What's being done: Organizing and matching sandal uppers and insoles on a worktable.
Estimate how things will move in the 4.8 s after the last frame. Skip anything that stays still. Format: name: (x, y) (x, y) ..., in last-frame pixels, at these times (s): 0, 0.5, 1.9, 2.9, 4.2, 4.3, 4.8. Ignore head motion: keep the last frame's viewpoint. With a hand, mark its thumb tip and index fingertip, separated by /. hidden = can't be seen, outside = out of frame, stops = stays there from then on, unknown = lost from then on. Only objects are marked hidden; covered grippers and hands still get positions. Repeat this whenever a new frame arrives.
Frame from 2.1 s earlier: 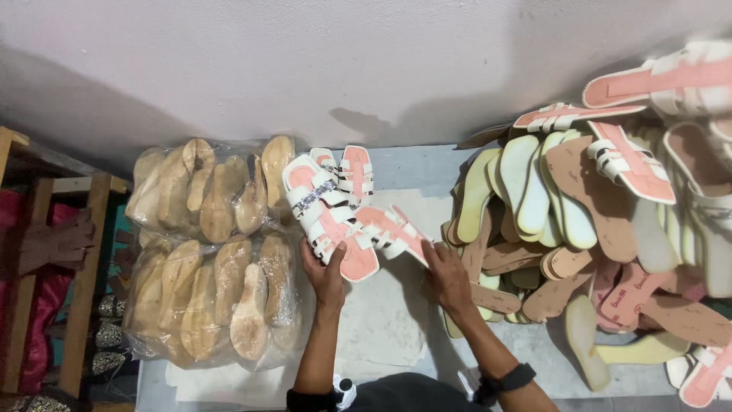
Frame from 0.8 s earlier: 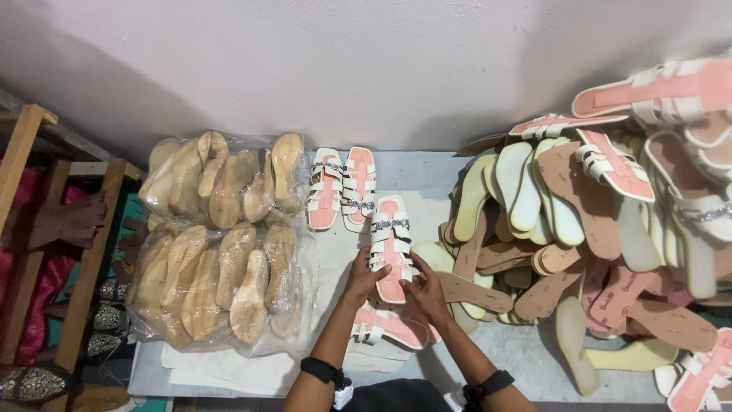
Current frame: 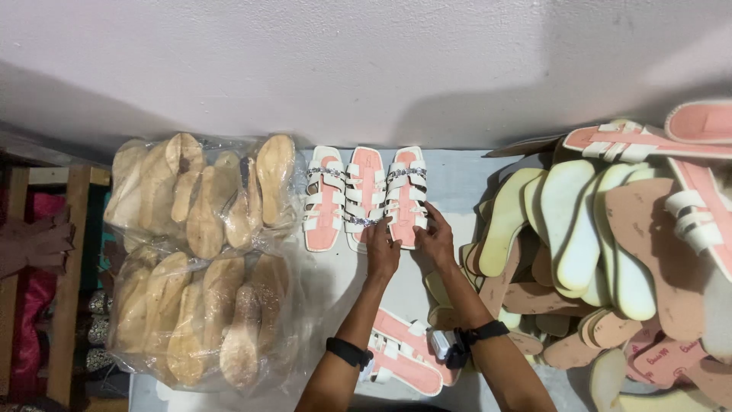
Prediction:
white sandal upper with jeweled strap: (409, 350) (409, 350) (388, 316) (340, 298) (369, 316) (371, 315) (383, 318)
pink-backed sandal upper with white straps: (400, 362) (400, 362) (397, 343) (421, 336) (400, 357) (400, 355) (405, 353)
left hand: (398, 243)/(389, 218) (401, 251)/(392, 224) (394, 342)/(393, 327) (308, 320)/(329, 289) (357, 324)/(313, 299) (355, 326)/(333, 292) (404, 340)/(353, 297)
right hand: (414, 229)/(425, 204) (417, 234)/(436, 210) (411, 369)/(404, 356) (423, 404)/(434, 346) (412, 409)/(419, 362) (413, 407)/(420, 361) (408, 396)/(416, 362)

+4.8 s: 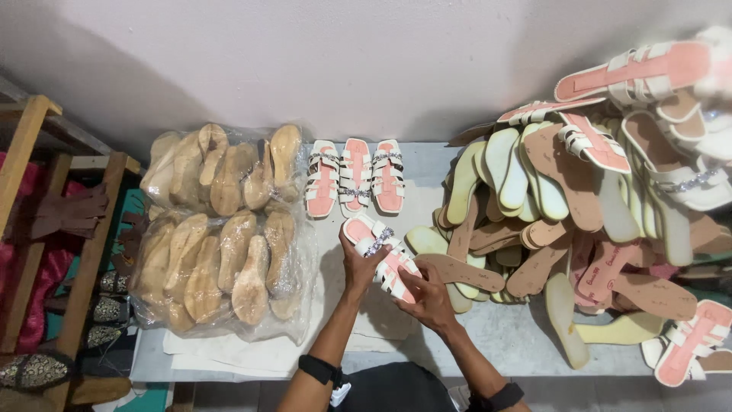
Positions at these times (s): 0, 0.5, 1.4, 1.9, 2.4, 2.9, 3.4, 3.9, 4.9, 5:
white sandal upper with jeweled strap: (373, 246) (375, 232) (414, 172) (417, 166) (424, 168) stops
pink-backed sandal upper with white straps: (391, 269) (389, 261) (416, 188) (419, 180) (425, 182) stops
pale yellow sole stack: (463, 181) (463, 181) (463, 181) (463, 181) (463, 181) (462, 186) (444, 213) (438, 262) (418, 262) (415, 260)
pale sole with brown underside: hidden hidden hidden hidden hidden hidden (471, 177) (471, 177) (518, 231) (525, 236)
left hand: (390, 247)/(350, 222) (384, 232)/(351, 193) (412, 216)/(397, 199) (414, 219)/(413, 193) (410, 226)/(410, 210) (405, 257)/(403, 248) (398, 245)/(396, 241) (448, 278)/(426, 248) (430, 270)/(416, 261) (418, 263)/(416, 263)
right hand: (395, 302)/(400, 271) (399, 279)/(400, 264) (418, 199)/(422, 193) (420, 196)/(432, 191) (422, 224)/(425, 211) (458, 218)/(463, 224) (449, 244)/(446, 246) (444, 298)/(446, 302) (480, 235)/(483, 245) (477, 244)/(482, 254)

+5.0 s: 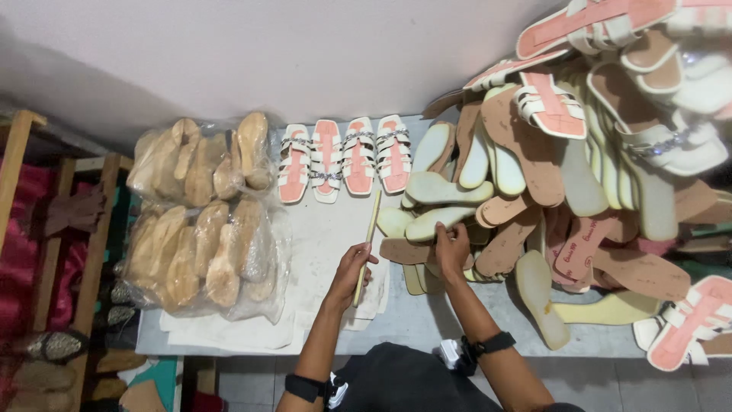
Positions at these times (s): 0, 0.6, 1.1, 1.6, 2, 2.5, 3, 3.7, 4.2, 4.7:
pale yellow sole stack: (368, 245) (341, 240) (333, 238) (337, 252) (339, 241) (351, 233) (350, 234) (351, 224) (347, 229) (341, 230)
pale sole with brown underside: (439, 222) (353, 242) (234, 277) (251, 270) (260, 259) (278, 248) (299, 238) hidden hidden hidden
white sole with yellow edge: (448, 190) (448, 190) (448, 190) (448, 190) (448, 190) (448, 190) (415, 209) (350, 221) (344, 226) (338, 230)
cream sole with yellow edge: hidden (404, 278) (404, 278) (404, 278) (404, 278) (404, 278) (404, 278) (404, 278) (404, 278) (421, 272)
left hand: (367, 248)/(372, 248) (346, 251)/(331, 241) (327, 243)/(331, 232) (326, 237)/(335, 220) (320, 232)/(325, 217) (330, 233)/(341, 217) (334, 228)/(339, 219) (340, 225)/(335, 211) (339, 229)/(336, 215) (331, 227)/(326, 213)
right hand: (440, 224)/(445, 234) (404, 246)/(410, 241) (353, 254)/(352, 249) (316, 257)/(312, 235) (324, 253)/(346, 228) (332, 242)/(352, 221) (411, 233)/(423, 222) (343, 258)/(357, 224) (340, 267)/(346, 233) (413, 282)/(402, 256)

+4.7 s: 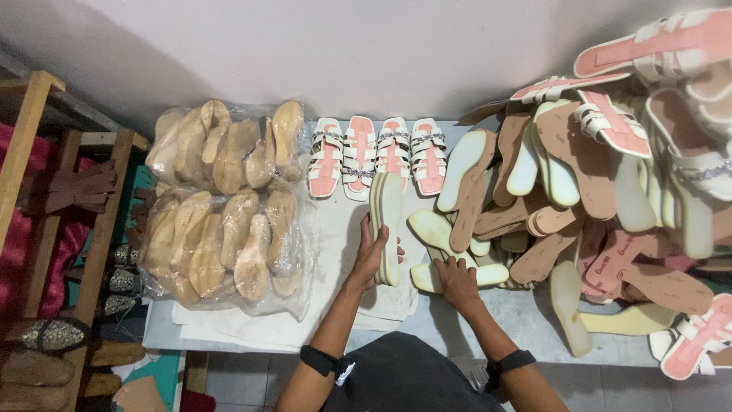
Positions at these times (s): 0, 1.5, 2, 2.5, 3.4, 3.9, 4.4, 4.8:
pale yellow sole stack: (385, 229) (408, 240) (397, 240) (386, 238) (390, 237) (392, 235) stops
cream sole with yellow edge: (457, 276) (415, 243) hidden hidden hidden hidden hidden hidden
pale yellow sole: (439, 237) (419, 240) (406, 240) (395, 237) hidden hidden hidden hidden
yellowish sole with brown underside: hidden (450, 267) (441, 235) (442, 241) (401, 235) (407, 234) stops
left hand: (386, 226)/(375, 211) (417, 258)/(395, 222) (403, 250)/(377, 221) (395, 247)/(370, 221) (393, 244)/(372, 221) (389, 246)/(366, 219) (399, 249)/(374, 220) (407, 247)/(377, 217)
right hand: (448, 285)/(438, 260) (430, 227)/(432, 217) (452, 268)/(467, 248) (442, 274)/(462, 250) (402, 276)/(411, 240) (423, 262)/(420, 231) (402, 275)/(414, 231) (406, 276)/(415, 237)

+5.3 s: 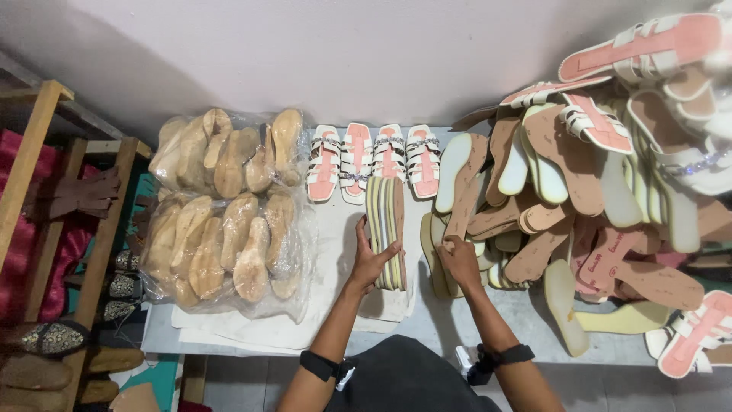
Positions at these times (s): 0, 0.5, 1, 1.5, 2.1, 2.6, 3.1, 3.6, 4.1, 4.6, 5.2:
pale yellow sole stack: (385, 232) (385, 231) (390, 227) (386, 226) (381, 227) (406, 229) (368, 271) (272, 286) (225, 292) (231, 294) (345, 251)
brown sole with white face: (463, 204) (460, 211) (442, 213) (401, 222) (395, 225) (417, 226) hidden hidden hidden hidden hidden
left hand: (399, 244)/(368, 215) (396, 241)/(367, 214) (400, 237)/(374, 210) (396, 237)/(366, 211) (394, 246)/(365, 214) (410, 259)/(386, 223) (360, 256)/(340, 252) (249, 279)/(239, 278) (197, 297)/(192, 291) (212, 287)/(196, 266) (328, 282)/(318, 255)
right hand: (438, 245)/(447, 238) (446, 242)/(459, 236) (435, 255)/(449, 228) (401, 266)/(403, 235) (407, 261)/(407, 233) (415, 256)/(415, 231) (390, 292)/(383, 258) (317, 305)/(305, 279) (266, 298)/(264, 277) (258, 315)/(251, 296) (349, 275)/(347, 267)

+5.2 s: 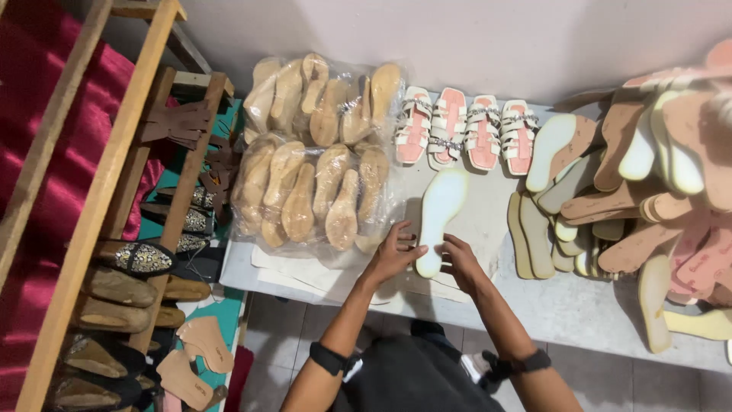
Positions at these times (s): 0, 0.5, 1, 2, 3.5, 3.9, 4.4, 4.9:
pale yellow sole stack: (438, 221) (428, 210) (442, 202) (375, 169) stops
plastic bag of wooden shoe lasts: (311, 195) (311, 195) (311, 195) (321, 192) (319, 215) (314, 226) (309, 187) (315, 94)
left hand: (425, 250)/(407, 222) (419, 251)/(400, 222) (415, 263)/(403, 252) (255, 192)/(232, 185) (261, 214)/(270, 220) (252, 224)/(259, 227) (234, 179)/(246, 182) (242, 77)/(257, 87)
right hand: (441, 246)/(434, 238) (422, 238)/(416, 235) (427, 233)/(440, 234) (394, 207)/(396, 198) (378, 199)/(375, 198) (379, 208)/(381, 209) (385, 173)/(378, 178) (381, 72)/(389, 79)

